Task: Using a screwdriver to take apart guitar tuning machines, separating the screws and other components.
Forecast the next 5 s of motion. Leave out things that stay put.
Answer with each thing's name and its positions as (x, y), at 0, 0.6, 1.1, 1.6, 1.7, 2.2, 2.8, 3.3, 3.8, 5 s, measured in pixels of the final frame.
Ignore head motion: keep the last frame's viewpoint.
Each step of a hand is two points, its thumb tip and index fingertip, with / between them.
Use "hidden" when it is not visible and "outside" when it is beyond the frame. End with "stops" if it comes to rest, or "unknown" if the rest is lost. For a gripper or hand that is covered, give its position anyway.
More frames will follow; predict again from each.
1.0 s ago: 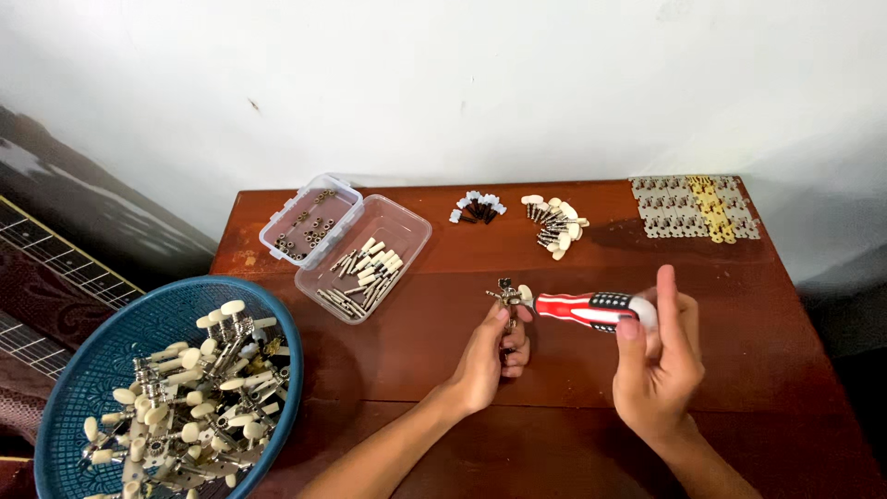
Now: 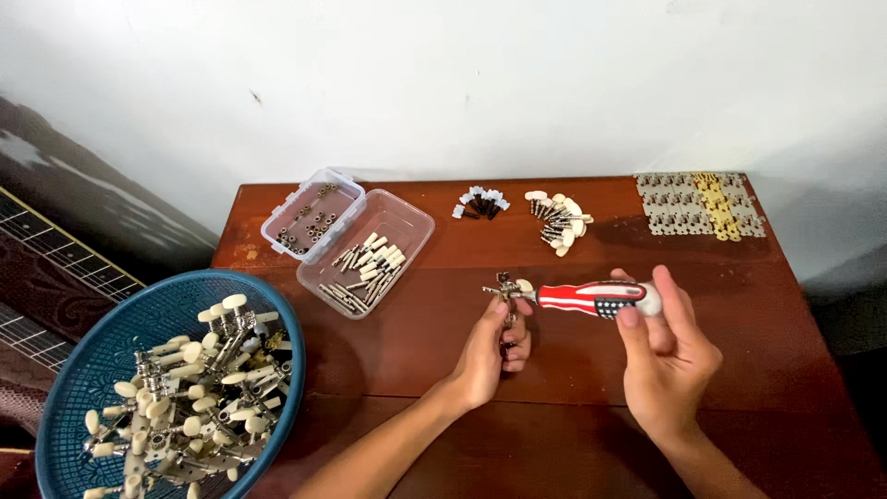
stars-and-stripes screwdriver: (589, 298) (584, 304) (591, 297) (596, 294) (601, 293) (603, 291) (592, 310) (591, 327) stops
metal tuning machine plate: (507, 298) (506, 298) (507, 298) (507, 299) (507, 299) (506, 298) (495, 297) (487, 290) (497, 292) (495, 290)
tuning key with cream knob: (518, 288) (518, 290) (520, 287) (521, 287) (520, 287) (520, 287) (510, 282) (503, 276) (513, 284) (577, 219)
left hand: (508, 308)/(523, 316) (507, 307)/(523, 316) (505, 305)/(524, 317) (500, 299)/(524, 317) (499, 299)/(525, 316) (500, 298)/(522, 314) (478, 286)/(513, 298) (471, 281)/(504, 293) (477, 283)/(515, 300) (479, 280)/(508, 302)
right hand: (627, 314)/(656, 271) (617, 323)/(647, 280) (632, 320)/(661, 269) (618, 306)/(655, 262) (621, 305)/(657, 261) (625, 302)/(659, 257) (609, 291)/(622, 261) (585, 302)/(603, 268) (557, 299)/(565, 263) (589, 229)/(590, 216)

